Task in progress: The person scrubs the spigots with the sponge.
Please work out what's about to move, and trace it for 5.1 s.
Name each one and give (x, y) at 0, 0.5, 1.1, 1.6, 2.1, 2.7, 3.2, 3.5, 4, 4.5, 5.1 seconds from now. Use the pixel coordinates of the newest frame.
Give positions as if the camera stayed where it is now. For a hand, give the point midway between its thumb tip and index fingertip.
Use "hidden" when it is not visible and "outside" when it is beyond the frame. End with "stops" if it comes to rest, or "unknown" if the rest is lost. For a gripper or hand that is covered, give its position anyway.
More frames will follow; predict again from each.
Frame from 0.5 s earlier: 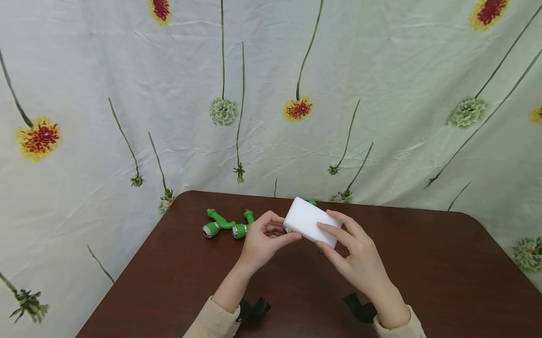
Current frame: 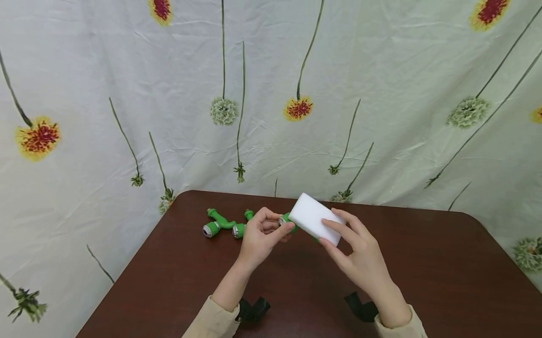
green spigot: (290, 222) (295, 210) (298, 209) (290, 203) (298, 214) (303, 213) (294, 211) (289, 217) (286, 225) (284, 231) (284, 234)
white sponge: (317, 219) (323, 219) (340, 209) (315, 222) (324, 213) (339, 205) (341, 211) (338, 218) (336, 226) (334, 231) (330, 238)
left hand: (277, 223) (275, 222) (270, 219) (268, 217) (277, 223) (277, 225) (268, 219) (266, 220) (264, 225) (262, 230) (263, 231)
right hand: (313, 230) (317, 229) (332, 222) (311, 235) (318, 226) (330, 217) (334, 221) (332, 226) (330, 232) (327, 236) (324, 242)

